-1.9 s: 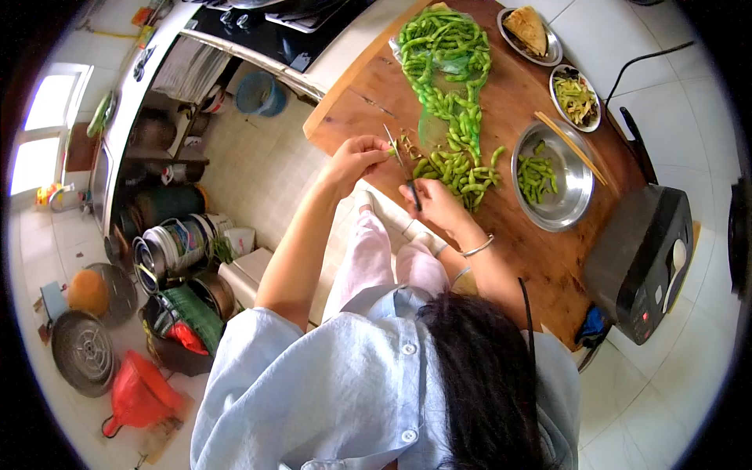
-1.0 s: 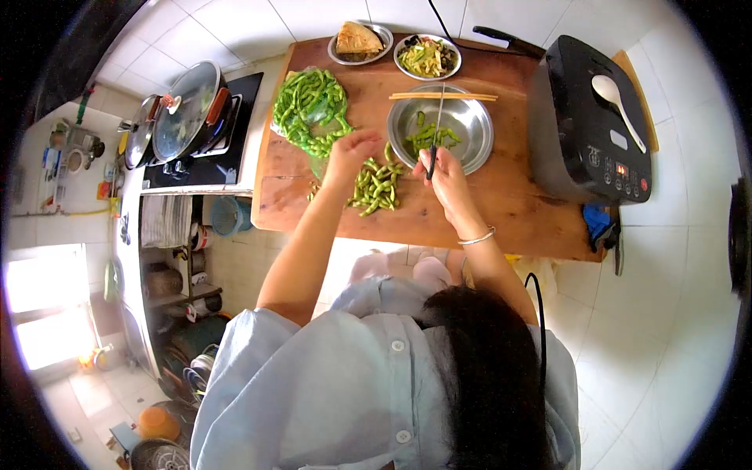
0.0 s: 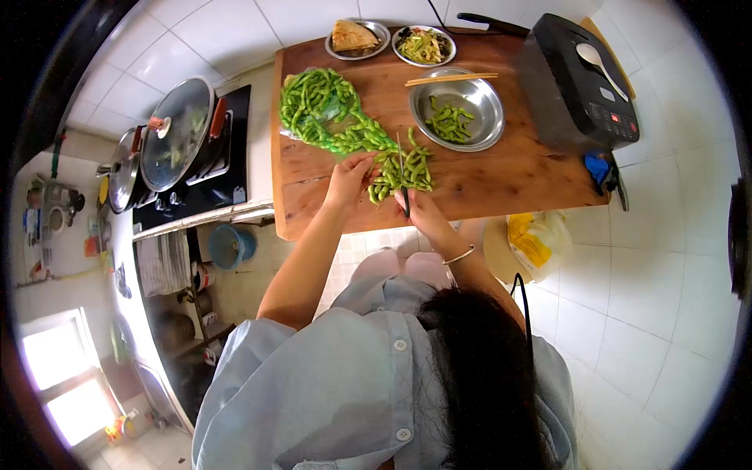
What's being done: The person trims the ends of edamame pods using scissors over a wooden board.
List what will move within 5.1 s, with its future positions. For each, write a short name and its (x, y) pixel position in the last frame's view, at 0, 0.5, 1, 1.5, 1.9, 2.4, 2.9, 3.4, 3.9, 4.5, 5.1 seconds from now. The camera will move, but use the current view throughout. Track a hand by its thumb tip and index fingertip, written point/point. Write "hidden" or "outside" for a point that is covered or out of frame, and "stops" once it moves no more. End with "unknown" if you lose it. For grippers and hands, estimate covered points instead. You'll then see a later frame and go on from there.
black-handled scissors: (403, 180) (374, 187) (356, 189) (351, 202) (354, 194) (345, 196) (342, 201) (345, 199) (484, 99) (430, 150) (381, 183)
green edamame pod: (376, 160) (358, 174) (342, 184) (333, 193) (318, 184) (326, 182) (326, 190) (327, 197) hidden hidden hidden
left hand: (369, 159)/(376, 154) (358, 172)/(362, 170) (339, 176)/(342, 174) (333, 193)/(336, 194) (315, 182)/(316, 185) (320, 180)/(316, 187) (320, 189)/(317, 194) (317, 196)/(316, 199) (420, 111)/(422, 110) (390, 179)/(380, 175) (357, 173)/(361, 171)
right hand: (398, 192)/(399, 208) (371, 197)/(376, 217) (355, 198)/(365, 218) (350, 215)/(362, 226) (353, 208)/(363, 225) (343, 207)/(353, 227) (339, 212)/(353, 230) (340, 214)/(346, 225) (464, 107)/(461, 108) (415, 168)/(417, 172) (382, 196)/(387, 212)

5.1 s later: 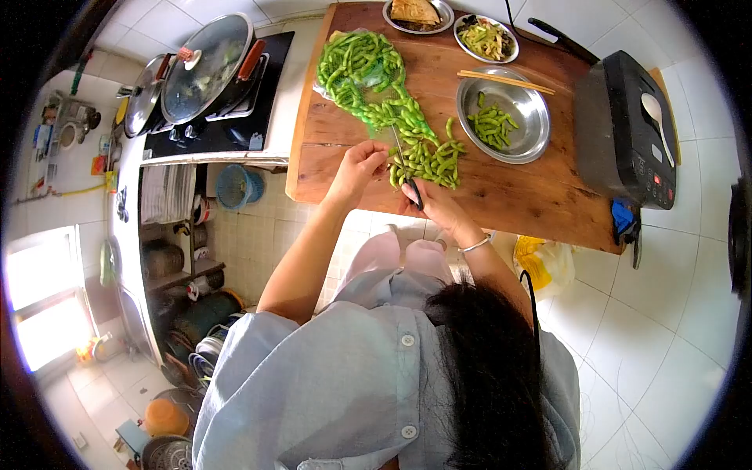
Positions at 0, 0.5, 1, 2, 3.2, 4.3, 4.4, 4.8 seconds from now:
black-handled scissors: (407, 170) (392, 175) (382, 182) (376, 179) (534, 113) (393, 179) (388, 177) (375, 175)
green edamame pod: (390, 153) (380, 161) (362, 164) (362, 163) hidden hidden hidden hidden
left hand: (384, 153)/(389, 152) (373, 158)/(378, 158) (365, 164)/(365, 165) (359, 165)/(366, 171) (481, 108)/(480, 107) (371, 163)/(375, 158) (367, 165)/(371, 159) (356, 166)/(361, 159)
right hand: (404, 184)/(405, 202) (389, 190)/(397, 208) (379, 195)/(385, 209) (375, 192)/(386, 216) (513, 122)/(516, 118) (392, 194)/(402, 213) (388, 192)/(398, 212) (374, 189)/(387, 213)

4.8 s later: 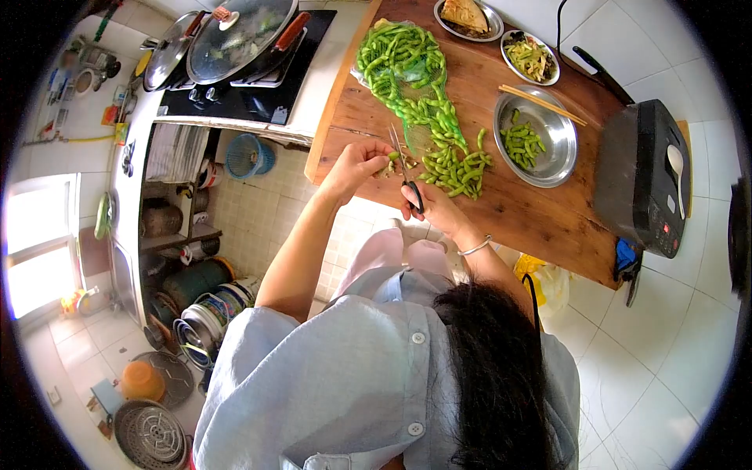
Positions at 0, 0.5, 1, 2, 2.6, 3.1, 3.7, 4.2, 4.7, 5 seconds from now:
black-handled scissors: (405, 174) (401, 176) (399, 170) (406, 170) (559, 147) (500, 156) (449, 176) (423, 168) (407, 172) (402, 178)
green edamame pod: hidden hidden hidden hidden hidden hidden (424, 146) (401, 149) (387, 152) (381, 161)
left hand: (388, 161)/(394, 154) (382, 151)/(384, 148) (379, 143)/(376, 143) (382, 153)/(381, 154) (515, 147)/(518, 142) (432, 167)/(432, 159) (424, 150)/(428, 145) (404, 151)/(408, 147) (389, 155)/(394, 151) (381, 163)/(387, 157)
right hand: (403, 188)/(411, 214) (395, 187)/(398, 207) (394, 183)/(395, 201) (401, 181)/(400, 188) (543, 147)/(543, 142) (478, 169)/(477, 171) (441, 186)/(440, 197) (420, 178)/(418, 198) (405, 181)/(405, 206) (397, 191)/(404, 215)

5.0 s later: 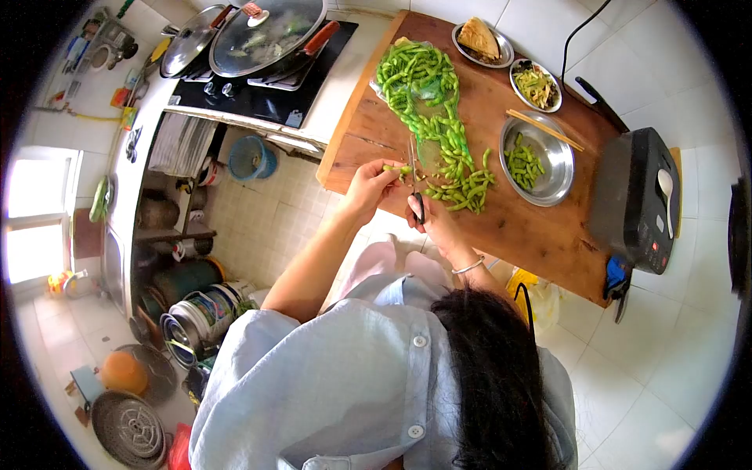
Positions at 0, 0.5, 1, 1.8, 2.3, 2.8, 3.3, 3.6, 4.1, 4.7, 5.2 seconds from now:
black-handled scissors: (415, 187) (424, 198) (434, 197) (419, 190) (416, 196) (561, 164) (512, 167) (483, 177) (452, 185) (441, 188) (427, 193)
green edamame pod: (397, 169) (405, 182) (407, 177) (402, 177) (398, 182) (523, 162) hidden hidden hidden hidden hidden
green edamame pod: hidden hidden hidden hidden hidden hidden hidden hidden (436, 166) (427, 170) (412, 177)
left hand: (397, 171)/(402, 166) (399, 183)/(401, 182) (403, 177)/(406, 173) (397, 179)/(401, 178) (393, 185)/(396, 182) (519, 162)/(518, 160) (443, 169)/(441, 162) (445, 174)/(443, 165) (432, 174)/(435, 164) (428, 167)/(426, 169) (414, 178)/(413, 182)
right hand: (410, 198)/(414, 222) (420, 209)/(430, 229) (434, 208)/(440, 225) (422, 205)/(431, 223) (415, 215)/(421, 223) (541, 165)/(540, 160) (493, 179)/(493, 180) (469, 193)/(469, 193) (450, 195)/(446, 210) (439, 198)/(439, 214) (427, 206)/(433, 221)

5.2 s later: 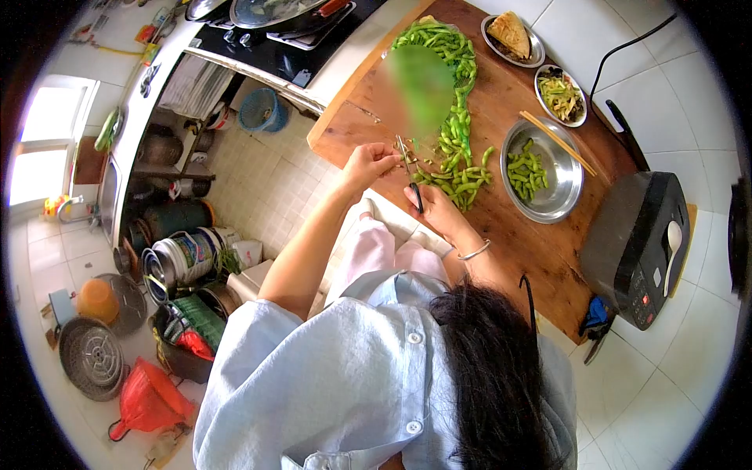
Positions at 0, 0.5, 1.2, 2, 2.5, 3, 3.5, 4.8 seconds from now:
black-handled scissors: (410, 176) (412, 177) (403, 176) (445, 170) (564, 180) (486, 184) (449, 184) (419, 178)
green edamame pod: hidden hidden hidden hidden hidden hidden (439, 154) (403, 154)
left hand: (400, 158)/(399, 162) (384, 145)/(382, 148) (385, 149)/(382, 155) (402, 154)/(403, 149) (517, 169)/(517, 162) (454, 165)/(451, 155) (433, 155)/(437, 155) (400, 158)/(400, 157)
right hand: (406, 190)/(411, 207) (405, 185)/(406, 208) (398, 185)/(393, 201) (424, 178)/(426, 177) (542, 177)/(547, 171) (464, 195)/(467, 194) (443, 193)/(435, 205) (413, 188)/(415, 206)

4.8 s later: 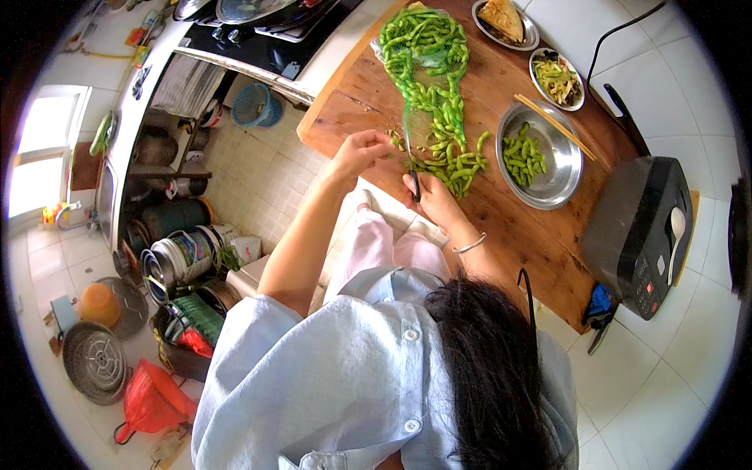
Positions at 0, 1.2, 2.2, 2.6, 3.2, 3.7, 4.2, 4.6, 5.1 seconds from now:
black-handled scissors: (411, 166) (392, 165) (554, 172) (494, 168) (428, 162) (402, 163) (413, 155) (404, 146) (383, 143)
green edamame pod: hidden hidden hidden hidden (418, 136) (391, 138) (394, 104) (408, 110) (382, 114)
left hand: (390, 145)/(391, 145) (378, 142)/(375, 145) (468, 135)/(466, 135) (439, 147)/(439, 141) (415, 134)/(418, 135) (390, 140)/(393, 143) (394, 103)/(397, 104) (407, 105)/(404, 104) (384, 114)/(378, 111)
right hand: (405, 176)/(408, 194) (388, 175)/(389, 193) (537, 168)/(536, 162) (472, 177)/(472, 175) (422, 173)/(420, 195) (397, 176)/(399, 197) (402, 162)/(393, 179) (389, 153)/(383, 168) (371, 150)/(365, 164)

